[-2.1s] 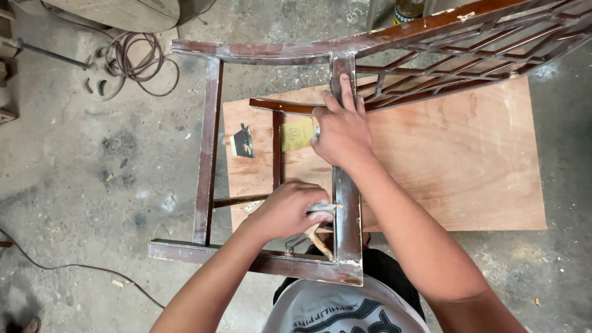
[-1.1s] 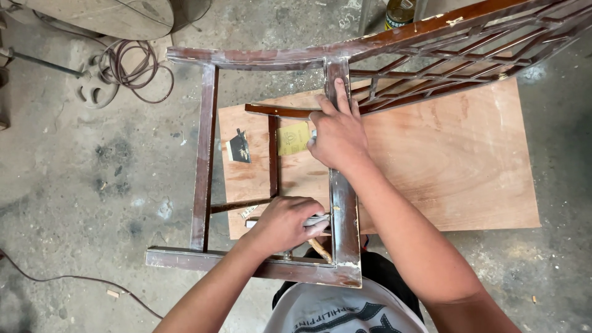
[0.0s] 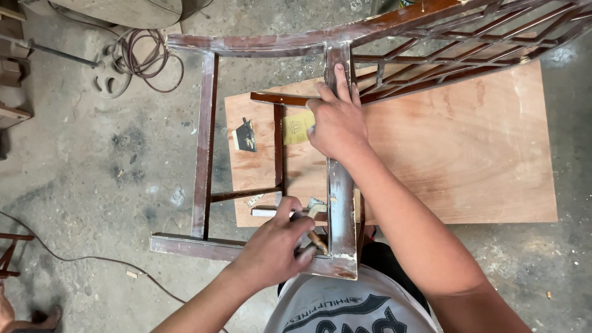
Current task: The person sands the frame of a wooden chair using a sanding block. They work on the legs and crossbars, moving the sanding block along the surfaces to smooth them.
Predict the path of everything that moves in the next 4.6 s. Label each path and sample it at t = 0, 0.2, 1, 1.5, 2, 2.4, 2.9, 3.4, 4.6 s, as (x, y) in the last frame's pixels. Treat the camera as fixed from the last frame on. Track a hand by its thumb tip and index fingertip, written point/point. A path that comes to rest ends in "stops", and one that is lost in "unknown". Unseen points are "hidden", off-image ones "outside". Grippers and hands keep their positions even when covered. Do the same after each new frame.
folded gray sandpaper: (302, 242) (308, 245) (319, 253) (308, 237) (302, 235) (317, 254) (317, 250) (301, 238) (306, 250)
left hand: (312, 253)/(309, 235) (308, 261)/(321, 240) (318, 269)/(316, 264) (319, 268)/(326, 242) (317, 275)/(323, 241) (323, 262)/(322, 253) (319, 261)/(324, 245) (310, 275)/(325, 244) (304, 284)/(319, 245)

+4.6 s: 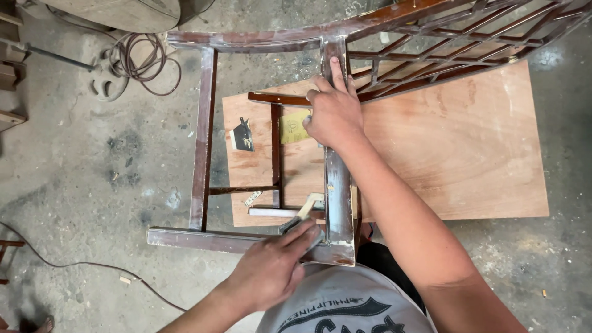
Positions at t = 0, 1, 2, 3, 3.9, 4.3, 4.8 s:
folded gray sandpaper: (303, 235) (311, 221) (294, 227) (289, 207) (310, 225) (312, 227) (239, 227)
left hand: (302, 268)/(316, 230) (292, 234)/(321, 223) (289, 257)/(312, 230) (301, 216)/(287, 213) (322, 238)/(309, 232) (322, 240)/(309, 226) (244, 227)/(235, 223)
right hand: (306, 122)/(310, 101) (297, 123)/(309, 102) (297, 123)/(306, 102) (300, 123)/(308, 102) (302, 123)/(306, 98) (299, 111)/(299, 89) (362, 280)/(353, 272)

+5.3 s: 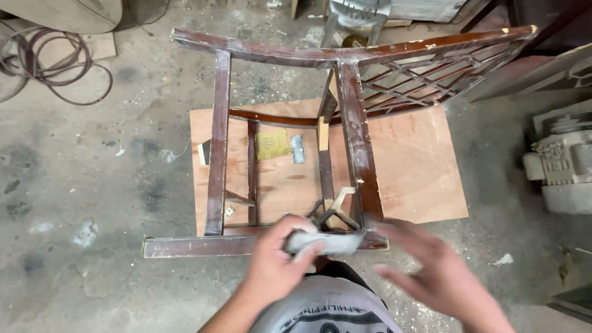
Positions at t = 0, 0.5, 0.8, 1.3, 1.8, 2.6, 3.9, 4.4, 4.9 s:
folded gray sandpaper: (324, 243) (350, 210) (339, 212) (349, 216) (334, 220) (339, 215) (345, 204) (340, 202) (335, 200)
left hand: (321, 248)/(315, 235) (308, 243)/(295, 208) (313, 246)/(297, 220) (317, 249)/(297, 221) (313, 247)/(296, 216) (314, 243)/(295, 212) (314, 243)/(290, 210) (313, 240)/(294, 203) (307, 259)/(293, 207)
right hand: (377, 277)/(373, 229) (356, 215)/(350, 192) (340, 215)/(339, 202) (333, 219)/(329, 180) (340, 222)/(332, 193) (345, 225)/(332, 192) (362, 205)/(355, 202) (343, 219)/(351, 222) (339, 228)/(345, 230)

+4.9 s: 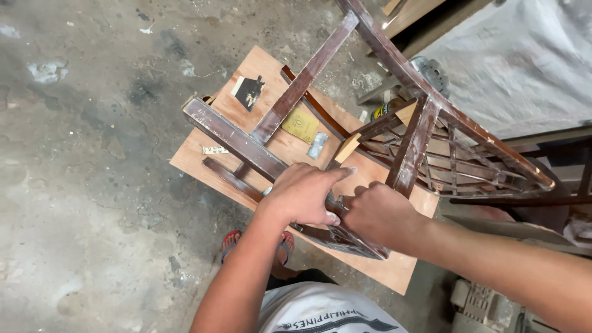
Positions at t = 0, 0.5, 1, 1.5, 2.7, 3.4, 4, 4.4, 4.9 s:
folded gray sandpaper: (380, 193) (380, 188) (370, 218) (367, 214) (367, 194) (352, 197) (348, 195) (392, 180) hidden
left hand: (336, 222)/(348, 173) (335, 224)/(352, 171) (338, 224)/(351, 171) (338, 224)/(349, 172) (347, 230)/(348, 171) (336, 181)/(339, 154) (335, 180)/(340, 158) (333, 177)/(340, 160) (334, 179)/(339, 154)
right hand: (364, 218)/(367, 224) (389, 203)/(376, 185) (390, 237)/(369, 216) (381, 234)/(369, 221) (375, 213)/(359, 207) (359, 206)/(359, 191) (349, 206)/(353, 191) (405, 181)/(386, 171) (365, 219)/(366, 214)

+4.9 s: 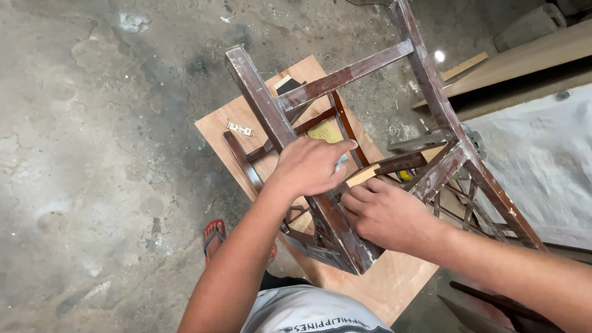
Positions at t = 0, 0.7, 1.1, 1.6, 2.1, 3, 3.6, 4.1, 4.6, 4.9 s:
folded gray sandpaper: hidden hidden hidden hidden (411, 170) (384, 192) (371, 202) (360, 194) (356, 194) (351, 199)
left hand: (340, 163)/(353, 145) (337, 163)/(350, 144) (342, 161)/(352, 145) (345, 162)/(352, 149) (339, 160)/(349, 148) (339, 166)/(344, 156) (343, 166)/(345, 158) (343, 167)/(342, 155) stops
right hand: (356, 221)/(359, 217) (364, 216)/(364, 211) (358, 217)/(360, 213) (363, 219)/(365, 218) (431, 186)/(423, 177) (365, 222)/(366, 224) (359, 212)/(369, 192) (350, 203)/(359, 199) (345, 201)/(355, 200) (342, 204)/(352, 203)

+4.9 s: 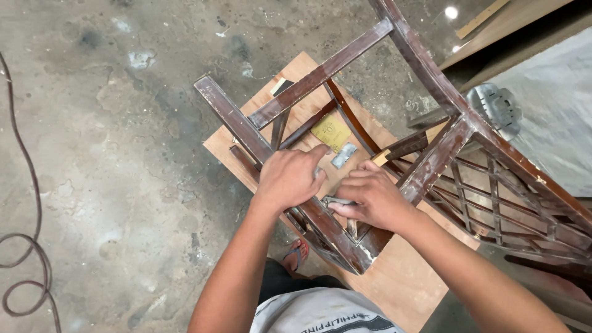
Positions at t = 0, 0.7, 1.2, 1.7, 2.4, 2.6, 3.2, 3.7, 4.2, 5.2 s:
folded gray sandpaper: (338, 201) (337, 201) (407, 188) (420, 219) (350, 197) (351, 202) hidden hidden hidden (397, 194)
left hand: (322, 172)/(323, 155) (323, 174)/(319, 162) (342, 213)/(324, 199) (416, 236)/(411, 207) (337, 210)/(345, 199) (344, 206)/(343, 211) (338, 203)/(327, 211) (328, 199)/(315, 203) (323, 197)/(310, 197) (383, 195)/(388, 196)
right hand: (329, 208)/(340, 205) (329, 209)/(335, 204) (401, 188)/(412, 180) (415, 214)/(425, 223) (393, 177)/(408, 155) (388, 176)/(403, 153) (396, 176)/(404, 158) (401, 176)/(406, 154) (400, 175)/(407, 153) (396, 173)/(403, 155)

